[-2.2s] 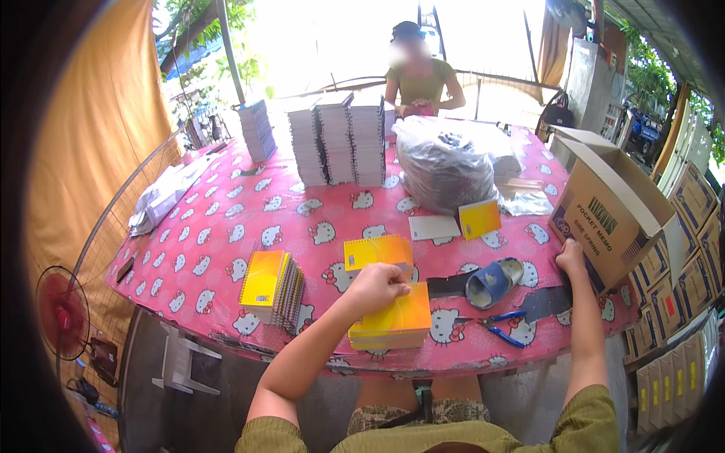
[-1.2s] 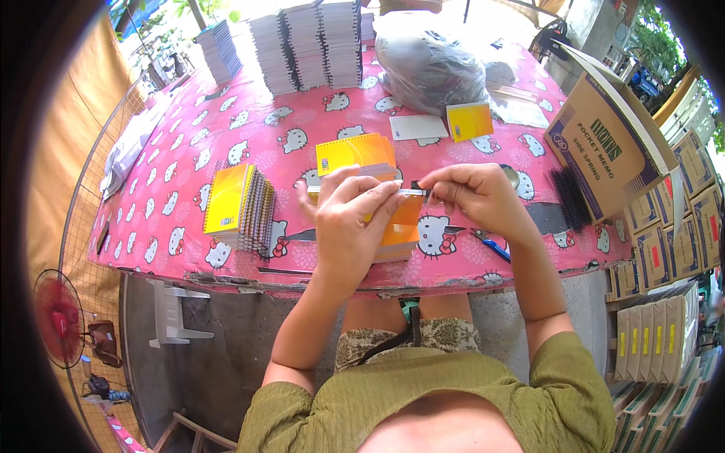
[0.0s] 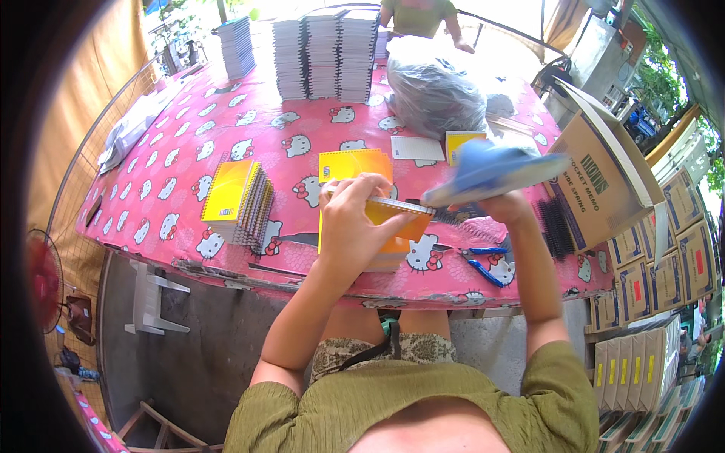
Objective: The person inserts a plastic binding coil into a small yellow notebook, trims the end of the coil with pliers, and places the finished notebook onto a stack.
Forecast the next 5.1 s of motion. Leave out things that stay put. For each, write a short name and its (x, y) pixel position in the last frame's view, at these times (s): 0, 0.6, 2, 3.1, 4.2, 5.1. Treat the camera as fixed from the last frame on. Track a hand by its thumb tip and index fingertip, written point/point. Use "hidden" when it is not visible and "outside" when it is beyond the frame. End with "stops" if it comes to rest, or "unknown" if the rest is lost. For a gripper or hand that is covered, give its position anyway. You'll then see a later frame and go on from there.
blue slide sandal: (494, 174) (417, 158) (468, 194) stops
blue-handled pliers: (476, 259) (476, 259) (424, 280) (464, 256) stops
small yellow notebook: (383, 219) (382, 219) (375, 221) (234, 189) stops
small yellow notebook: hidden (368, 222) (368, 222) (368, 222) (368, 222) (387, 215)
black plastic binding coil: (439, 215) (390, 198) (390, 226) (246, 196) stops
left hand: (403, 217)/(385, 187) (370, 206)/(354, 177) (390, 257)/(376, 254) (252, 157)/(255, 157) (280, 146)/(266, 127) (382, 206)/(384, 196)
right hand: (470, 194)/(461, 163) (440, 180)/(426, 160) (431, 297)/(437, 266) (464, 268)/(477, 250) (553, 206)/(556, 200) (459, 219)/(456, 203)

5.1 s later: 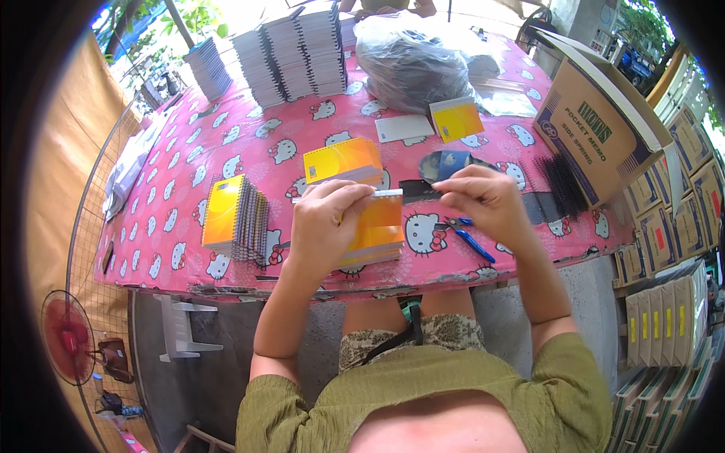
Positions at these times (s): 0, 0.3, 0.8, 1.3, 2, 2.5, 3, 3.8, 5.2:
blue slide sandal: (453, 166) (453, 166) (453, 166) (463, 163) (433, 133) (406, 143) (441, 182) stops
blue-handled pliers: (463, 233) (463, 233) (463, 233) (463, 233) (463, 233) (463, 233) (463, 233) (414, 266) (465, 232)
small yellow notebook: (362, 210) (360, 214) (358, 217) (359, 219) (367, 217) (362, 213) (324, 187) (353, 225) (220, 209)
black plastic binding coil: (453, 191) (450, 178) (428, 195) (445, 206) (413, 192) (380, 188) (347, 165) (385, 226) (236, 207)
left hand: (366, 198)/(366, 188) (375, 202)/(371, 191) (376, 207)/(373, 196) (383, 214)/(366, 194) (374, 206)/(347, 171) (329, 207)/(313, 185) (332, 197)/(319, 190) (375, 258)/(364, 255) (216, 194)/(207, 198)
right hand: (452, 196)/(444, 179) (427, 189)/(426, 176) (411, 196)/(412, 184) (486, 186)/(493, 166) (435, 166)/(418, 146) (405, 169)/(388, 151) (471, 205)/(479, 179) (416, 286)/(419, 247) (522, 183)/(542, 175)

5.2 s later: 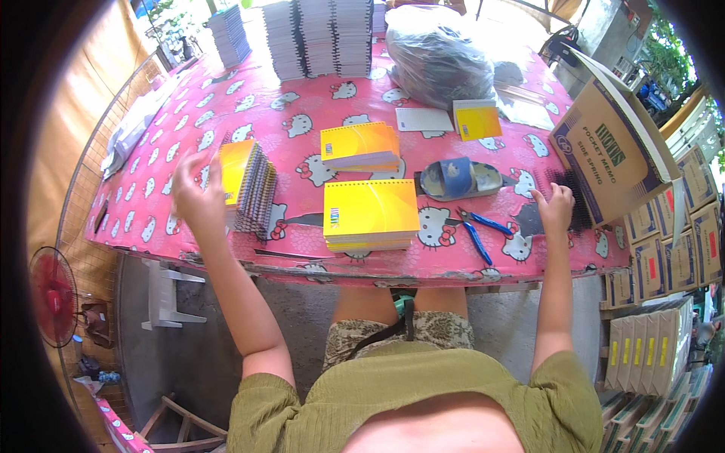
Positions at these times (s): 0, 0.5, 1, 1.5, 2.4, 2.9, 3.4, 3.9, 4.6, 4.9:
blue slide sandal: (461, 179) (461, 179) (461, 179) (461, 179) (513, 157) (428, 149) (465, 164) (456, 185) stops
blue-handled pliers: (476, 229) (476, 229) (476, 229) (476, 229) (476, 229) (476, 229) (476, 229) (469, 240) (454, 232) (482, 223)
small yellow notebook: (370, 207) (367, 199) (380, 204) (374, 211) (388, 203) (386, 203) (383, 192) (377, 200) (332, 178) (188, 180)
black plastic binding coil: hidden (512, 184) (459, 190) (439, 199) (449, 201) (404, 191) (383, 172) (399, 203) (327, 168) (188, 171)
left hand: (224, 159)/(215, 162) (388, 174)/(386, 169) (399, 197)/(395, 183) (392, 206)/(388, 190) (416, 199)/(392, 168) (369, 185)/(343, 155) (359, 186)/(350, 169) (392, 237)/(384, 226) (291, 195)/(281, 189) (167, 128)/(169, 114)
right hand: (531, 193)/(551, 188) (506, 190)/(507, 177) (444, 193)/(446, 173) (429, 202)/(427, 185) (466, 174)/(460, 144) (440, 167)/(429, 139) (476, 178)/(477, 154) (464, 257)/(473, 230) (456, 247)/(455, 219) (483, 237)/(496, 217)

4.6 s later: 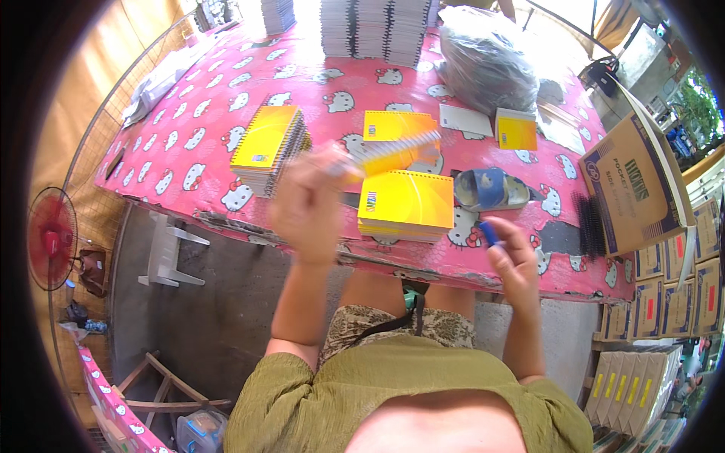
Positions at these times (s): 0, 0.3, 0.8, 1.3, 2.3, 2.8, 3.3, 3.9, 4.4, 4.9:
blue slide sandal: (492, 190) (492, 190) (492, 190) (492, 190) (492, 190) (492, 190) (492, 190) (507, 155) (521, 155) (481, 144)
blue-handled pliers: (488, 234) (509, 232) (511, 241) stops
small yellow notebook: (385, 159) (227, 131) (266, 136) stops
small yellow notebook: (406, 199) (406, 199) (406, 199) (406, 199) (415, 192) (418, 198) (422, 202) (426, 195) stops
black plastic binding coil: (391, 146) (236, 119) (288, 137) stops
black plastic binding coil: hidden hidden hidden hidden (525, 194) (487, 205) (476, 202) (484, 206) (483, 204) (444, 183)
left hand: (339, 168)/(331, 159) (212, 74)/(216, 60) (273, 98)/(279, 87) (356, 138)/(349, 129) (437, 189)/(438, 173) (439, 195)/(438, 181) (422, 196)/(417, 178) (441, 196)/(422, 176) (444, 198)/(431, 176) (403, 173)/(390, 153)
right hand: (487, 251)/(488, 222) (507, 246)/(522, 228) (365, 325)/(372, 310) (374, 299)/(381, 288) (522, 192)/(522, 178) (481, 201)/(478, 193) (468, 197)/(469, 182) (506, 180)/(511, 151) (494, 183)/(487, 159) (468, 179)/(454, 146)

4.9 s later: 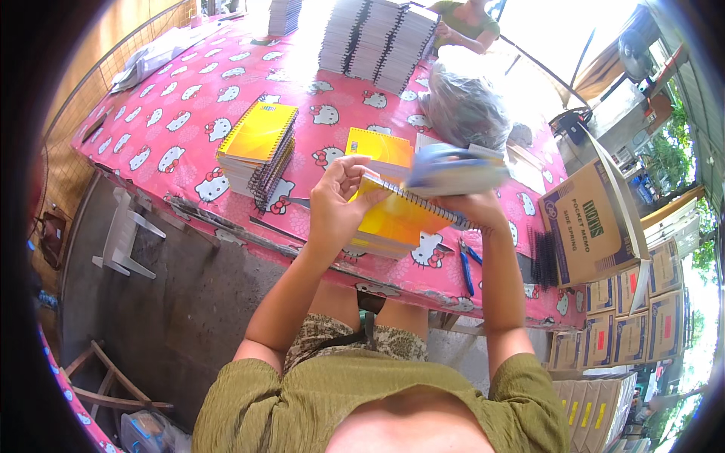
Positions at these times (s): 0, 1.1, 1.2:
blue slide sandal: (455, 172) (463, 207) (463, 207)
blue-handled pliers: (468, 259) (431, 267) (429, 267)
small yellow notebook: (404, 214) (388, 209) (389, 209)
black plastic binding coil: (419, 202) (413, 218) (415, 217)
left hand: (383, 188)/(374, 168) (401, 242)/(396, 236) (401, 242)/(397, 235)
right hand: (440, 201)/(431, 170) (430, 284)/(445, 255) (427, 285)/(442, 256)

